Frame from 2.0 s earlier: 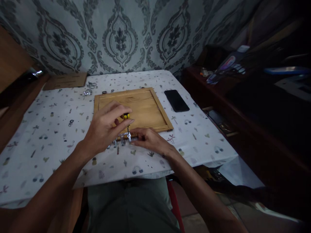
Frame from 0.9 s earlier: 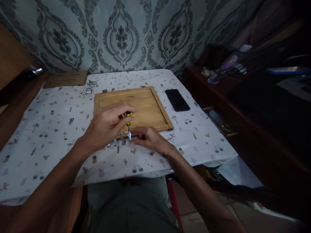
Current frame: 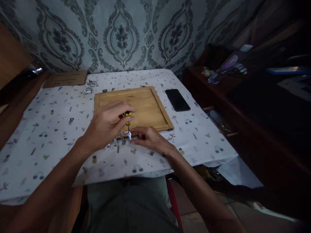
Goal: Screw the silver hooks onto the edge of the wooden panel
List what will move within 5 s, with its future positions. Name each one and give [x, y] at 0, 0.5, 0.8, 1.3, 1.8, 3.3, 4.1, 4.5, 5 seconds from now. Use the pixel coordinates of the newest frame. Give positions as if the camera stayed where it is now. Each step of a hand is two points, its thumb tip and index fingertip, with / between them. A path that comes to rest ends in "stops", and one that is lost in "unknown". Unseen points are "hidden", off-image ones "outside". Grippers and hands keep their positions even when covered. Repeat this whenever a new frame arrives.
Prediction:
right hand: [131, 142]/[128, 132] [131, 142]/[127, 133] [131, 143]/[128, 132] [131, 144]/[128, 128] [131, 143]/[129, 131] [130, 143]/[131, 138] stops

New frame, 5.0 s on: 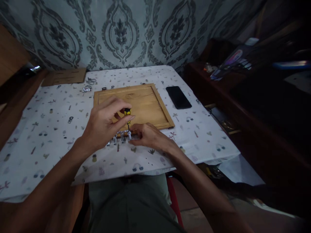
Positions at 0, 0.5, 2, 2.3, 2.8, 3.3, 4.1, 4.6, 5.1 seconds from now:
left hand: [133, 116]/[133, 110] [132, 114]/[133, 111] [132, 116]/[133, 109] [132, 116]/[133, 110] [132, 114]/[133, 109] [132, 115]/[132, 110] [127, 110]/[130, 104] [126, 114]/[129, 108] [128, 116]/[130, 109]

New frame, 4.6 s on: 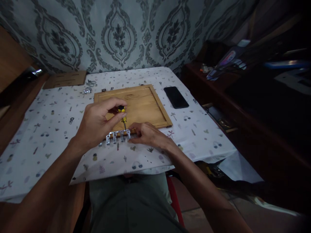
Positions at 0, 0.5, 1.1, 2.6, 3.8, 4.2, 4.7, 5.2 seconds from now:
left hand: [125, 113]/[128, 107] [126, 114]/[128, 108] [124, 112]/[126, 106] [124, 114]/[128, 108] [129, 115]/[132, 110] [132, 115]/[135, 110] [133, 114]/[134, 108] [131, 114]/[134, 111]
right hand: [129, 141]/[128, 133] [128, 142]/[127, 131] [129, 142]/[128, 124] [129, 142]/[128, 130] stops

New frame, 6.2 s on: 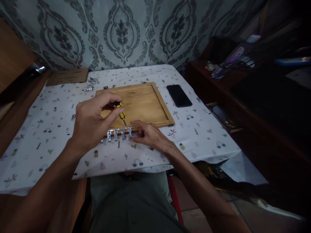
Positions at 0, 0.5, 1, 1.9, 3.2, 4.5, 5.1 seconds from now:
yellow and black screwdriver: [121, 113] [110, 148] [116, 173] [182, 118] [152, 98] stops
left hand: [122, 107]/[123, 104] [99, 150]/[105, 134] [107, 173]/[115, 163] [75, 114]/[77, 114] [92, 94]/[89, 89] [87, 90]/[84, 87] [88, 84]/[87, 82]
right hand: [131, 140]/[129, 124] [129, 161]/[126, 149] [110, 185]/[115, 185] [179, 123]/[181, 124] [155, 101]/[155, 98] [166, 98]/[164, 98] [169, 98]/[167, 99]

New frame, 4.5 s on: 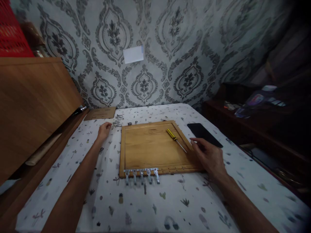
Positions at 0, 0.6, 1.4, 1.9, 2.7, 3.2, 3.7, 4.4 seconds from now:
silver metal hook: hidden [114, 121] [164, 221] outside [181, 204] [171, 176] [166, 174] [165, 174]
left hand: [114, 125]/[112, 122] [116, 121]/[115, 119] [151, 223]/[168, 209] [172, 231]/[180, 221] [157, 194]/[166, 186] [158, 163]/[162, 160] [160, 161]/[164, 160] [160, 162]/[166, 161]
right hand: [192, 142]/[189, 140] [196, 142]/[193, 142] [162, 232]/[156, 221] outside [185, 209]/[184, 218] [170, 182]/[172, 189] [164, 179]/[167, 185] [163, 179]/[168, 185]

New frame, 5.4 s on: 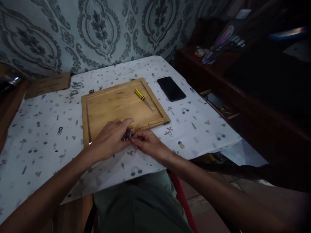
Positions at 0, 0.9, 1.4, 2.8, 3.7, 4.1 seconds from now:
right hand: [130, 139]/[133, 144] [140, 135]/[134, 134] [141, 137]/[131, 130] [144, 139]/[132, 133] stops

